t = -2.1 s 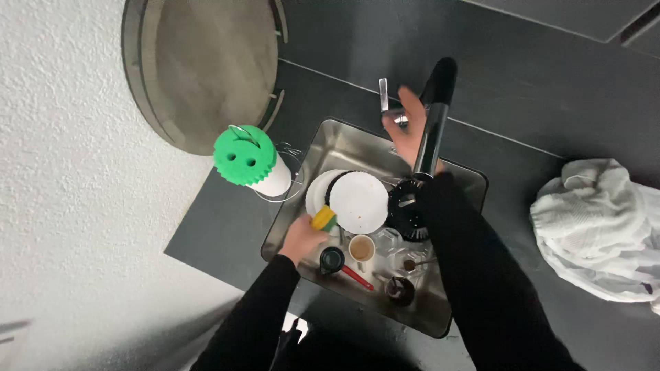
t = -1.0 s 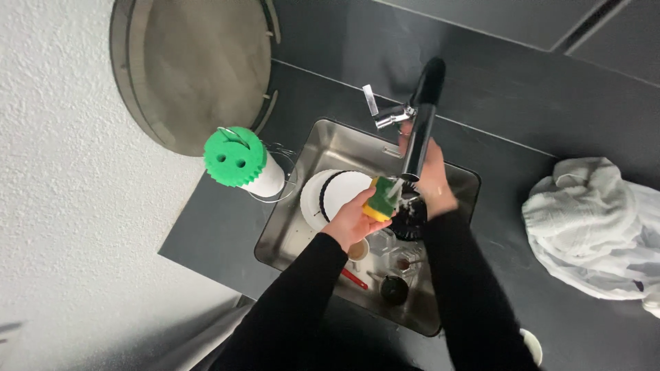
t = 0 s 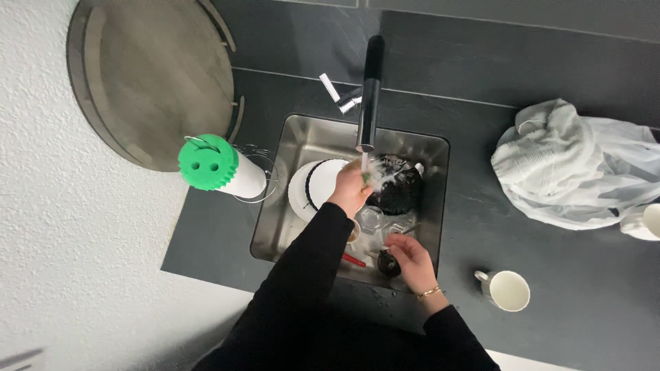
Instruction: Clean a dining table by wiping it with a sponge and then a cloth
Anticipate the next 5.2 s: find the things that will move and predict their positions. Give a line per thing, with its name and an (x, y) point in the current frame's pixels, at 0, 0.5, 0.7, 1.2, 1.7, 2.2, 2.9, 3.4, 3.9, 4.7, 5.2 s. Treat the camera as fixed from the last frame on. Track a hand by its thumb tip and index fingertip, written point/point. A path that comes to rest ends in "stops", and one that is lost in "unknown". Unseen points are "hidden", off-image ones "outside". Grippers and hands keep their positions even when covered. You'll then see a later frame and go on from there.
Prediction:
yellow and green sponge: (366, 180) (372, 173) (369, 165) (369, 181) (371, 170) (366, 173) (354, 136) (346, 113) (349, 111) (421, 243) outside
chrome faucet lever: (330, 88) (330, 88) (330, 88) (330, 88) (330, 88) (330, 88) (330, 88) (331, 85) (334, 82) (344, 84) hidden
left hand: (362, 158)/(367, 165) (369, 154)/(369, 162) (363, 154)/(368, 158) (355, 154)/(364, 166) (368, 156)/(371, 161) (366, 161)/(369, 158) (343, 153)/(345, 175) (339, 100)/(334, 100) (353, 99)/(342, 96) (432, 240)/(428, 229) outside
right hand: (392, 248)/(389, 236) (396, 247)/(394, 235) (398, 248)/(395, 236) (398, 250)/(396, 238) (401, 252)/(398, 239) (401, 250)/(398, 238) (401, 252)/(398, 240) (401, 261)/(399, 251) (386, 266)/(387, 256) (448, 332)/(454, 321) outside

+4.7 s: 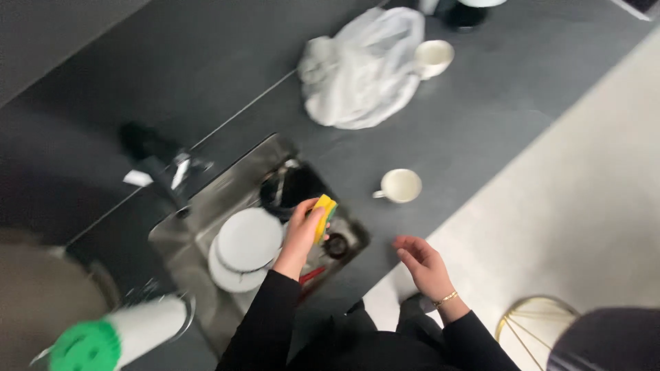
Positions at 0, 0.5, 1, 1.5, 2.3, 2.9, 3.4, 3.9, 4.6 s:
yellow and green sponge: (324, 216) (535, 209) outside outside outside outside outside outside outside
left hand: (324, 207)/(320, 202) (531, 198)/(529, 187) outside outside outside outside outside outside outside
right hand: (398, 252)/(396, 240) (570, 264)/(568, 250) outside outside outside outside outside outside outside

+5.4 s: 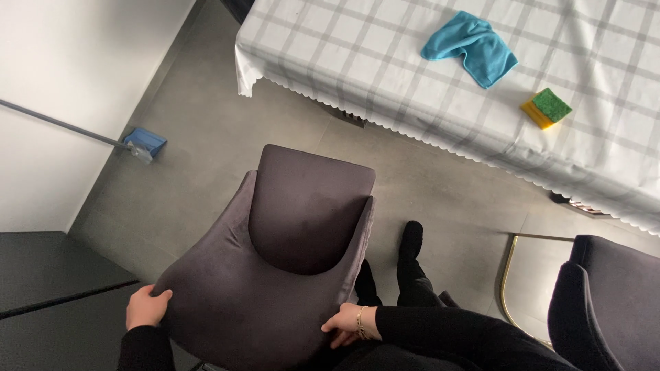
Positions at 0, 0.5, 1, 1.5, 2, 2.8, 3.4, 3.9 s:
yellow and green sponge: (547, 108) (547, 108) (536, 111) (490, 75) (329, 55) outside outside outside
gray-purple velvet chair: (276, 263) (265, 244) stops
blue cloth: (470, 47) (470, 47) (470, 47) (470, 47) (463, 52) (459, 102) (467, 106) (467, 106)
left hand: (169, 291)/(154, 288) (188, 237)/(164, 233) (392, 116)/(373, 111) (502, 60)/(477, 65) (332, 49)/(319, 60) outside outside outside
right hand: (322, 328)/(336, 326) (375, 231)/(374, 232) (534, 124)/(549, 104) (499, 78)/(486, 78) (478, 65)/(496, 29) (474, 81)/(479, 91) (486, 17)/(549, 6) (512, 19)/(579, 0)

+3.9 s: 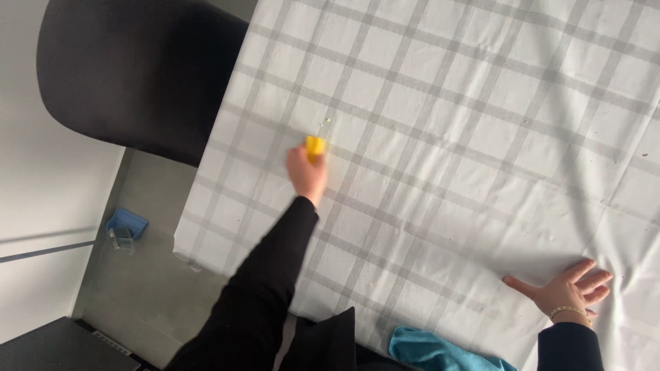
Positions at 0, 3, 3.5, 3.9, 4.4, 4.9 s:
yellow and green sponge: (315, 148) outside (640, 120) (556, 256) (519, 23) (538, 201)
left hand: (320, 152)/(311, 150) outside (623, 118)/(634, 114) (539, 250)/(548, 252) (501, 21)/(499, 19) (521, 196)/(532, 192)

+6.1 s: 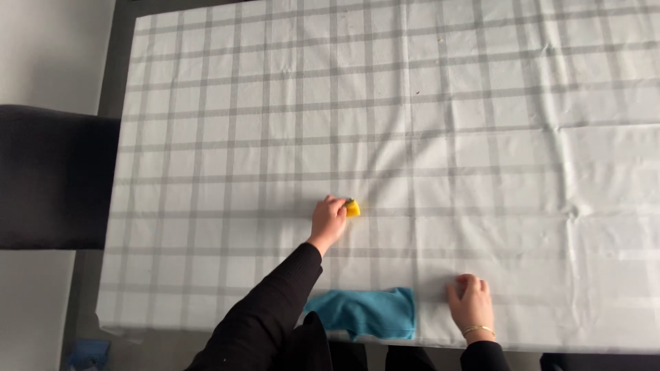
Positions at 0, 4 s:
yellow and green sponge: (352, 208) (452, 155)
left hand: (342, 206)/(349, 200) (446, 154)/(454, 147)
right hand: (450, 288)/(459, 280) (552, 314)/(640, 295)

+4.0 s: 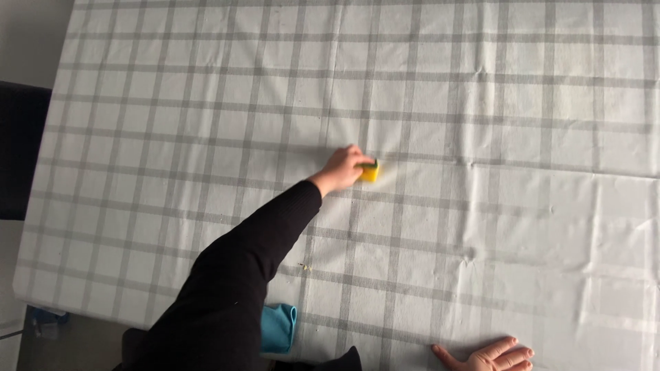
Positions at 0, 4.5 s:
yellow and green sponge: (368, 170) (469, 178)
left hand: (361, 168)/(372, 162) (462, 167)/(478, 174)
right hand: (434, 346)/(519, 341) (529, 367)/outside

